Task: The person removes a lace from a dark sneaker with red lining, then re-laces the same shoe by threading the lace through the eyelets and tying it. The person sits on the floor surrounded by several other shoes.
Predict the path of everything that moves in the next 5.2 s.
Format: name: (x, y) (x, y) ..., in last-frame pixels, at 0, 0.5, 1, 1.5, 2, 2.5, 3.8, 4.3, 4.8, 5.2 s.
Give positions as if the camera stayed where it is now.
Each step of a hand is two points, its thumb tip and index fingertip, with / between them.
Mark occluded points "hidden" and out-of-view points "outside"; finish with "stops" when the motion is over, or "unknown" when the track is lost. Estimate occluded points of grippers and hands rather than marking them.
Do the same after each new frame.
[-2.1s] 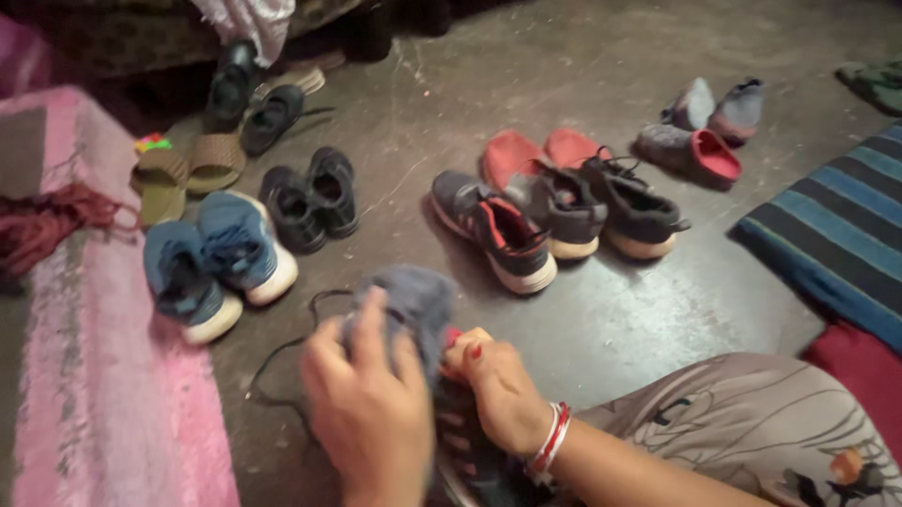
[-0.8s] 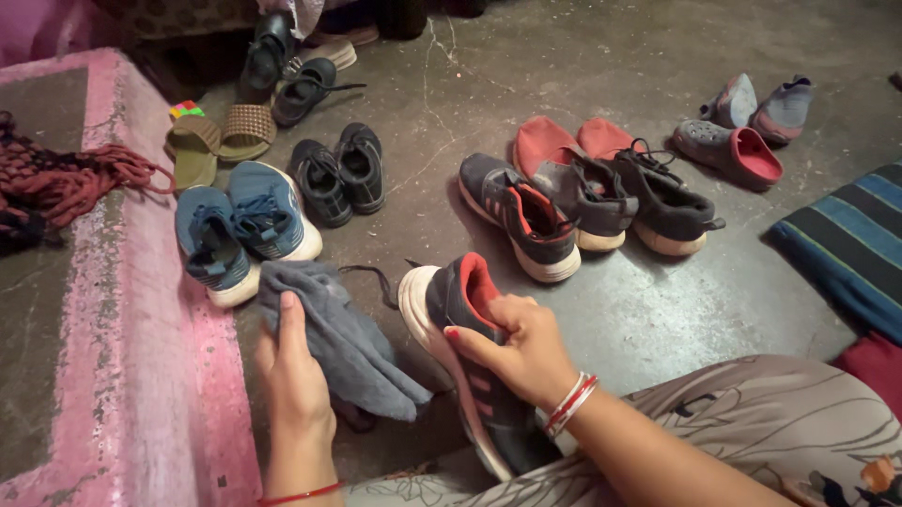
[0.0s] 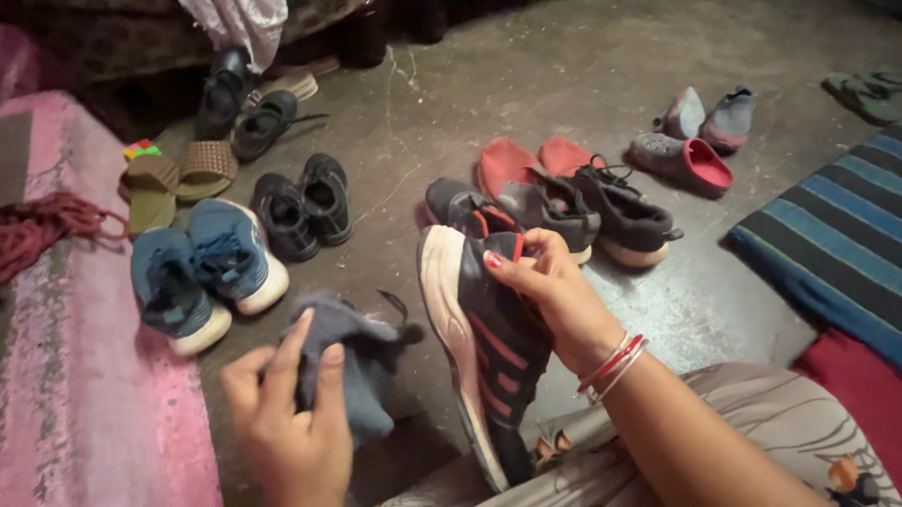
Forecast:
dark sneaker with red lining: (486, 352) (483, 311) (518, 402) (537, 402) (594, 450) (596, 424) (456, 426) (472, 427) (482, 436) (479, 478)
grey-blue cloth: (345, 363) (341, 386) (487, 467) (529, 395) (549, 392) (467, 411) outside stops
black shoelace: (392, 301) (392, 301) (392, 301) (392, 301) (392, 301) (392, 301) (392, 301) (392, 301) (239, 486) outside
left hand: (336, 355)/(302, 322) (326, 374)/(271, 361) (486, 323)/(467, 331) (510, 317)/(482, 302) (578, 437)/(577, 382) (494, 289)/(483, 269) (378, 433)/(375, 402) (393, 447)/(376, 409) (370, 467)/(354, 452) (372, 485)/(367, 445)
right hand: (495, 261)/(506, 240) (501, 272)/(498, 261) (533, 316)/(509, 279) (535, 330)/(544, 262) (592, 321)/(555, 284) (644, 328)/(644, 282) (531, 434)/(519, 402) (517, 447)/(506, 383) (508, 430)/(502, 404) (518, 444)/(500, 427)

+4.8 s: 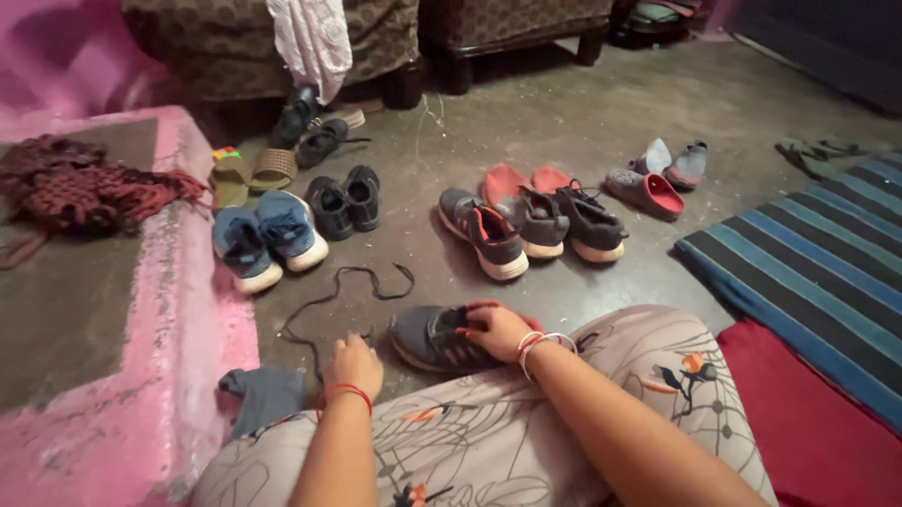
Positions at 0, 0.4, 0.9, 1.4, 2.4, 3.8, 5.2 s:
dark sneaker with red lining: (448, 338) (440, 345) (440, 352) (443, 363) (446, 342) (443, 321) (430, 309)
black shoelace: (299, 313) (307, 318) (300, 308) (299, 307) (305, 306) (315, 297) (305, 297)
left hand: (371, 353)/(361, 344) (374, 333)/(373, 312) (414, 358)/(391, 336) (414, 371)/(390, 346) (403, 349)/(390, 346) (426, 333)/(420, 332) (407, 345)/(391, 353)
right hand: (466, 334)/(465, 320) (467, 325)/(457, 314) (471, 343)/(470, 328) (467, 360)/(469, 358) (462, 338)/(457, 323) (444, 334)/(449, 324) (425, 363)/(415, 351)

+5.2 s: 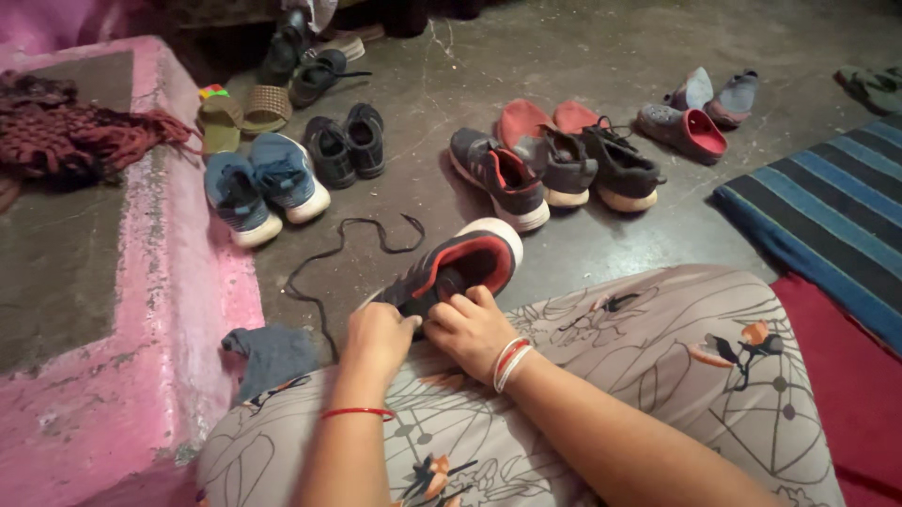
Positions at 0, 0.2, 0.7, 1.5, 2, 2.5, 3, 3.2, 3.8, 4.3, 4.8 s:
dark sneaker with red lining: (444, 279) (445, 289) (450, 279) (449, 285) (453, 283) (442, 281) (439, 272) (445, 271) (415, 264) (410, 257) (399, 258)
left hand: (419, 319)/(400, 327) (422, 336)/(401, 335) (429, 326)/(431, 305) (427, 326)/(427, 308) (410, 321)/(416, 311) (403, 337)/(423, 330) (407, 328)/(419, 323) (423, 325)/(426, 325) (410, 276)/(418, 290) (408, 270)/(402, 277) (401, 279)/(409, 284)
right hand: (441, 341)/(429, 328) (438, 358)/(428, 346) (460, 309)/(453, 305) (454, 312)/(449, 312) (451, 323)/(443, 318) (442, 345)/(431, 338) (448, 322)/(437, 317) (456, 314)/(442, 292) (439, 285)/(434, 264) (447, 303)/(455, 248) (443, 314)/(465, 239)

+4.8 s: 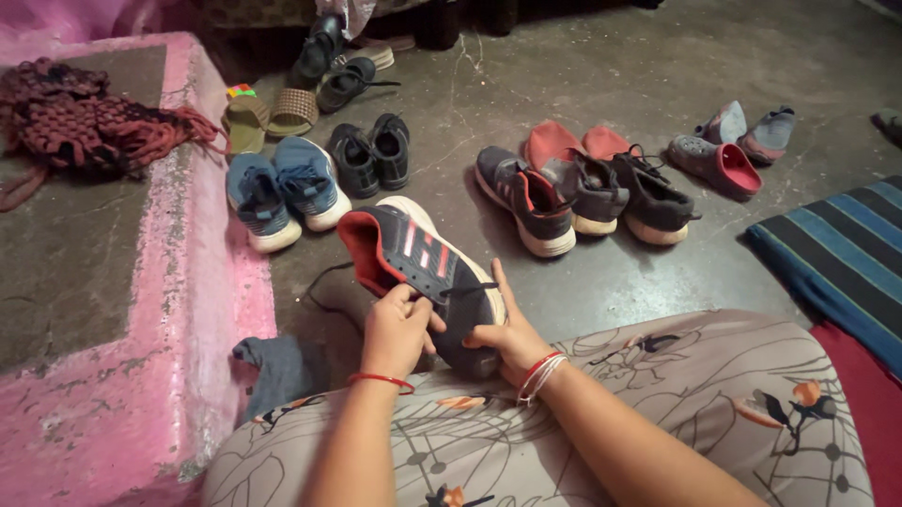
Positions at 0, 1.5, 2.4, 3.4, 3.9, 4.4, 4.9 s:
dark sneaker with red lining: (426, 279) (433, 294) (438, 293) (439, 287) (452, 271) (453, 289) (455, 293)
left hand: (427, 301)/(434, 306) (462, 336)/(459, 329) (459, 330)/(458, 325) (446, 315)/(444, 318) (378, 264)/(375, 259) (439, 283)/(440, 280) (410, 263)/(412, 262)
right hand: (470, 341)/(495, 262) (479, 327)/(482, 325) (484, 337)/(477, 327) (463, 345)/(467, 309) (462, 342)/(464, 303) (462, 352)/(457, 313) (454, 353)/(464, 316)

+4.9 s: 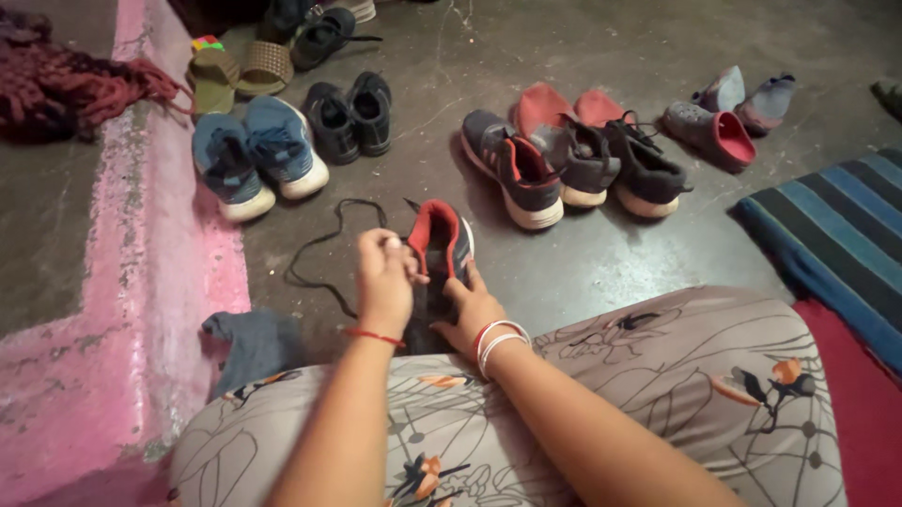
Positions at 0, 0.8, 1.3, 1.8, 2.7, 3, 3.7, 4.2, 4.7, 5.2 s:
dark sneaker with red lining: (440, 270) (446, 268) (479, 266) (455, 261) (437, 264) (448, 261) (476, 291) (471, 281) stops
black shoelace: (300, 262) (347, 254) (370, 265) (317, 298) (433, 289) (447, 285) (492, 289) (504, 291) (447, 322) (441, 319)
left hand: (393, 239)/(394, 238) (380, 276)/(380, 255) (456, 355)/(448, 345) (244, 285)/(263, 299) (430, 308)/(412, 277) (471, 317)/(454, 279) (481, 356)/(473, 298) (391, 296)/(398, 298) (176, 313)/(191, 297) (424, 318)/(430, 309)
right hand: (437, 331)/(448, 294) (453, 290)/(467, 288) (495, 257)/(508, 257) (473, 270)/(482, 267) (479, 237)/(466, 255) (491, 232)/(478, 266) (558, 190)/(544, 235) (657, 193)/(632, 203) (616, 225)/(607, 234) (445, 333)/(427, 323)

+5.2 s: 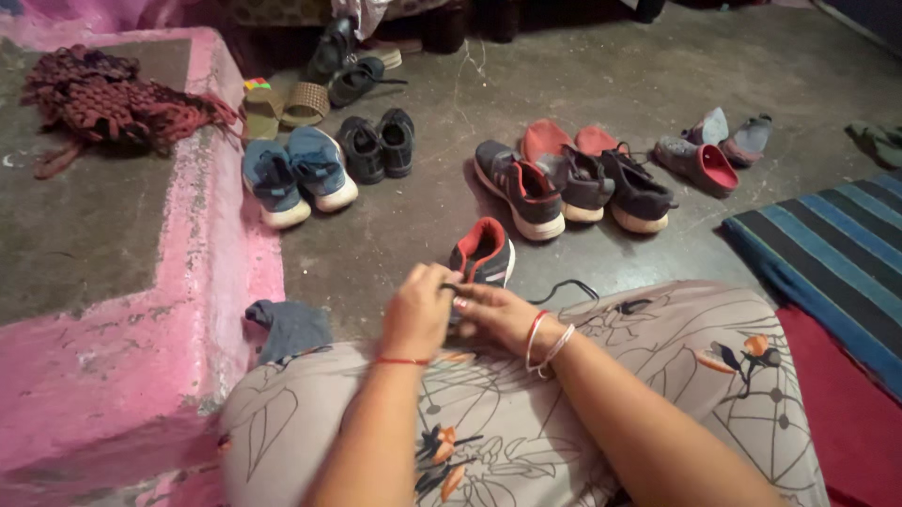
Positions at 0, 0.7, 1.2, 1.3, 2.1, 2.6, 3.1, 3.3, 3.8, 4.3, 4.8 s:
black shoelace: (458, 290) (430, 306) (322, 290) (405, 313) (445, 302) (508, 289) (509, 289) (507, 291) (517, 295) stops
left hand: (445, 285)/(449, 280) (319, 251)/(333, 275) (295, 267)/(292, 245) (283, 258)/(288, 246) (433, 297)/(428, 293) (429, 298)/(426, 297) (433, 297)/(429, 298) (432, 299)/(430, 301) (432, 300)/(435, 298) (435, 300)/(436, 296) (432, 295)/(434, 285)
right hand: (461, 303)/(445, 297) (462, 321)/(463, 325) (474, 308)/(454, 286) (479, 293)/(470, 281) (459, 314)/(457, 304) (452, 306)/(446, 299) (453, 299)/(448, 294) (457, 305)/(451, 298) (461, 305)/(459, 302) (455, 304)/(448, 294) (455, 304)/(449, 293)

